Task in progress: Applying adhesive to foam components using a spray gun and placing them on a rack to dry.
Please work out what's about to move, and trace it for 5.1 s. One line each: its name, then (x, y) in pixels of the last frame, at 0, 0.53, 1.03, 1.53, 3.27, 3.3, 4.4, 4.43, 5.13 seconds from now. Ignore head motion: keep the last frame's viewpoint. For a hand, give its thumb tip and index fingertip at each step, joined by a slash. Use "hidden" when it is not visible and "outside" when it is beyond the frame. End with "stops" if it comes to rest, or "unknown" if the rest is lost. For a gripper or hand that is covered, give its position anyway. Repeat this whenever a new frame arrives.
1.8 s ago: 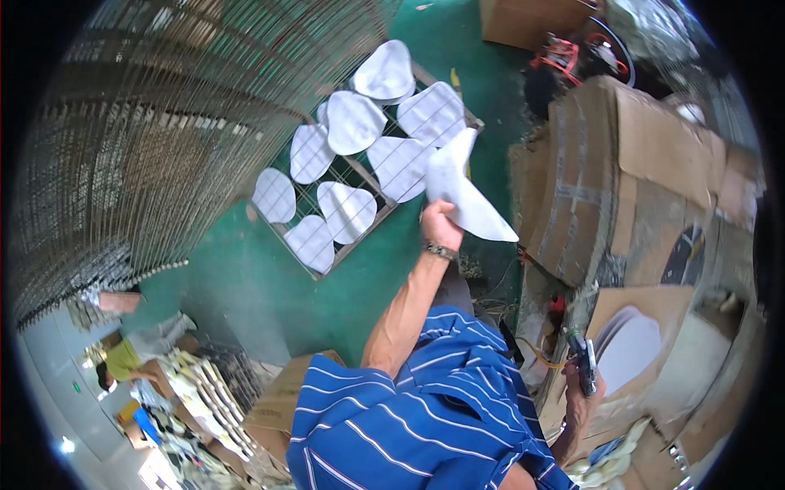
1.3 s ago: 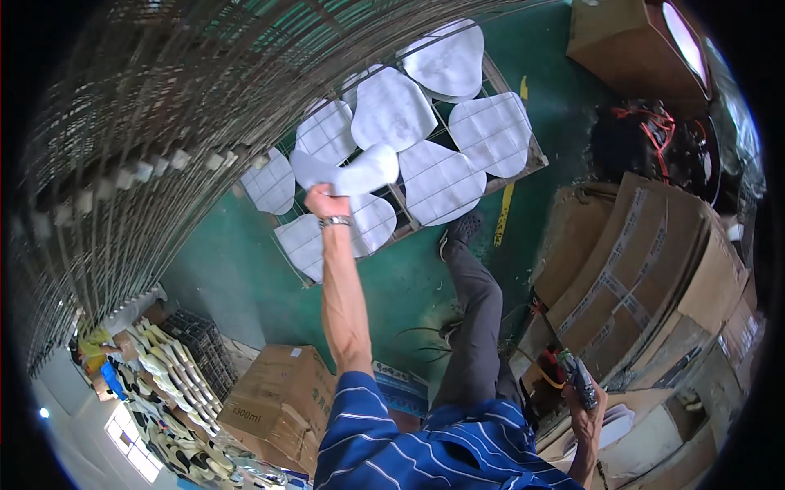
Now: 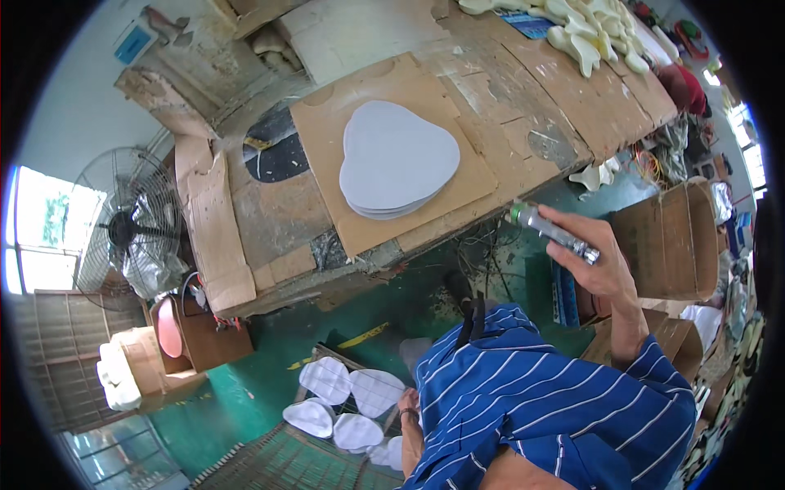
metal spray gun with green collar: (552, 232) (557, 209) (559, 223) (564, 236) (562, 192) (562, 194) (597, 242) (600, 234) (589, 263)
left hand: (412, 384)/(412, 383) (386, 234)/(368, 216) (392, 208)/(367, 191) (376, 306)/(358, 298) (382, 344)/(386, 354) (381, 342)/(385, 351) (372, 279)/(366, 274) (370, 272)/(364, 267) (365, 217)/(352, 210)
right hand: (554, 247)/(547, 205) (554, 229)/(550, 182) (560, 246)/(556, 192) (568, 255)/(555, 206) (561, 208)/(549, 165) (563, 210)/(551, 166) (595, 272)/(583, 225) (595, 264)/(586, 218) (597, 280)/(584, 228)

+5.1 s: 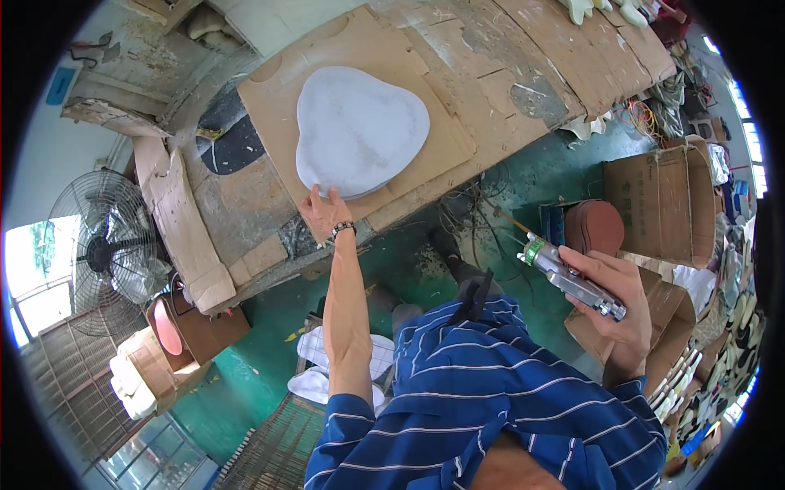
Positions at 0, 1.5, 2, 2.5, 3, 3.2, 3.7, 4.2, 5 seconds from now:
metal spray gun with green collar: (569, 278) (428, 277) (366, 397) (360, 392) (368, 400) (399, 360) (532, 211) (549, 199) (555, 233)
white saddle-shaped pad: (358, 131) (324, 365) (429, 421) (445, 427) (437, 426) (437, 426) hidden hidden hidden
left hand: (330, 192)/(316, 187) (343, 376)/(330, 367) (436, 426)/(436, 424) (452, 427)/(451, 421) (376, 352)/(376, 350) (383, 348)/(378, 344) (401, 351)/(403, 351) (362, 292)/(359, 288) (387, 320)/(390, 319)
right hand: (578, 294)/(567, 240) (441, 293)/(417, 273) (375, 403)/(363, 390) (367, 395)/(359, 386) (377, 408)/(362, 391) (409, 366)/(381, 355) (529, 236)/(519, 185) (545, 220)/(538, 165) (563, 251)/(537, 200)

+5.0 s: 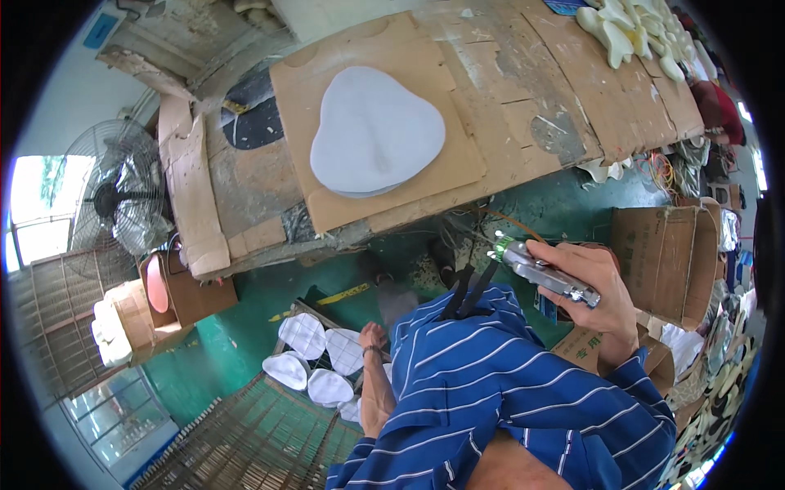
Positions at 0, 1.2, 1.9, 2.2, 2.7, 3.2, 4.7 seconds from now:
metal spray gun with green collar: (545, 272) (547, 224) (561, 256) (577, 272) (551, 300) (595, 271) (490, 193)
white saddle-shaped pad: (373, 131) (373, 131) (373, 131) (373, 131) (373, 131) (373, 131) (307, 181)
left hand: (374, 321)/(377, 321) (360, 177)/(342, 160) (369, 311)/(365, 309) (363, 295)/(360, 290) (339, 200)/(326, 194) (337, 192)/(323, 182) (303, 194)/(302, 179)
right hand: (550, 290)/(533, 239) (542, 244)/(541, 186) (553, 284)/(555, 226) (572, 298)/(569, 246) (553, 308)/(549, 258) (588, 297)/(596, 243) (491, 219)/(480, 172)

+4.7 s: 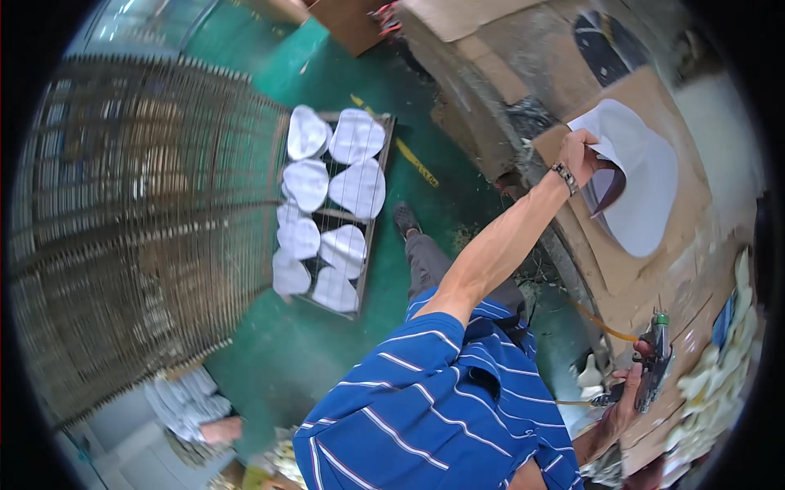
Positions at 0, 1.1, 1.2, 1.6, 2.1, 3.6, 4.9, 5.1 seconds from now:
metal spray gun with green collar: (654, 358) (368, 227) (374, 224) (387, 232) (596, 355) (617, 367) (618, 303) (626, 335)
white saddle-shaped pad: (610, 149) (300, 297) (315, 297) (321, 287) hidden hidden hidden hidden
left hand: (591, 141)/(600, 136) (321, 305)/(319, 301) (337, 301)/(338, 296) (387, 242)/(385, 242) (382, 240)/(383, 237) (432, 200)/(429, 196) (587, 359)/(612, 361) (579, 296)/(607, 281)
right hand: (641, 367)/(661, 342) (364, 237)/(376, 228) (371, 235)/(381, 225) (381, 247)/(392, 220) (576, 360)/(610, 338) (599, 380)/(642, 352) (581, 338)/(624, 313) (608, 343)/(650, 324)

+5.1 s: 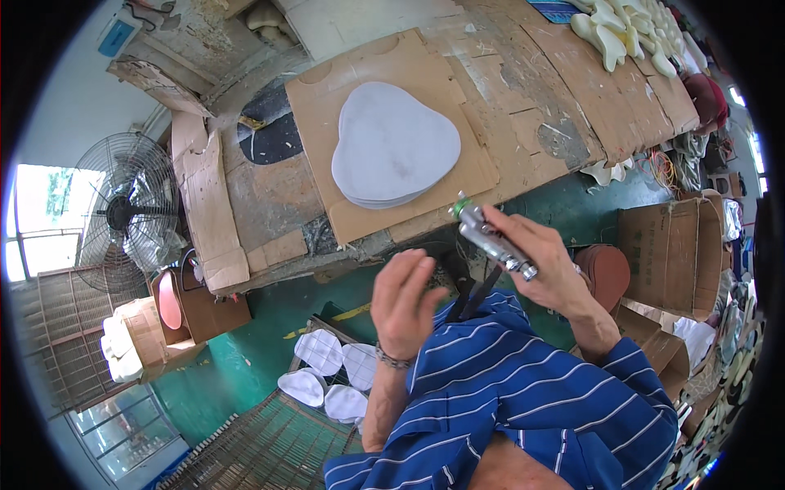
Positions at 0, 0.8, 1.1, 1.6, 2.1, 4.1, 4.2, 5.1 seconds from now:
metal spray gun with green collar: (494, 241) (468, 252) (479, 255) (560, 247) (530, 284) (565, 250) (556, 249) (408, 305)
white saddle-shaped pad: (391, 142) (391, 142) (391, 142) (391, 142) (391, 142) (380, 125) (376, 122) (380, 410)
left hand: (443, 289)/(428, 263) (498, 291)/(498, 268) (503, 291)/(505, 261) (380, 304)/(373, 293) (383, 335)/(380, 332) (355, 155)/(355, 144) (350, 152)/(346, 139) (397, 421)/(391, 421)
right hand: (501, 259)/(487, 210) (483, 272)/(468, 223) (484, 277)/(472, 226) (557, 266)/(558, 218) (538, 301)/(526, 250) (559, 269)/(553, 245) (552, 266)/(546, 245) (413, 309)/(405, 303)

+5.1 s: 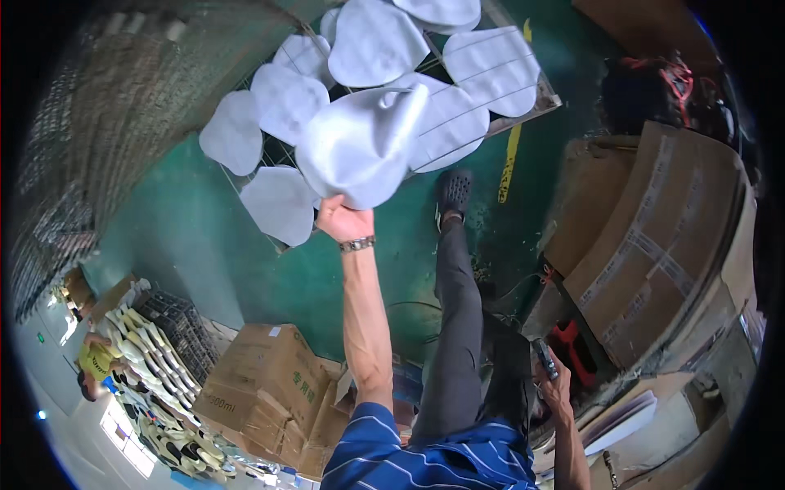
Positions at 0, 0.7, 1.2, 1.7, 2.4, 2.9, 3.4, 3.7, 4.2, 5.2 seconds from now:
metal spray gun with green collar: (545, 359) (559, 423) outside outside outside outside outside outside outside outside
white saddle-shaped pad: (361, 143) (351, 169) (351, 169) hidden hidden hidden hidden hidden hidden hidden
left hand: (338, 200)/(330, 168) (438, 258)/(424, 237) (470, 264)/(467, 249) (555, 295)/(555, 277) (533, 286)/(532, 275) (543, 297)/(538, 280) (529, 286)/(525, 273) (544, 296)/(541, 281) (535, 298)/(532, 286) (621, 399)/(635, 390)
right hand: (540, 367)/(544, 347) (552, 428)/(566, 406) outside outside outside outside outside outside outside outside

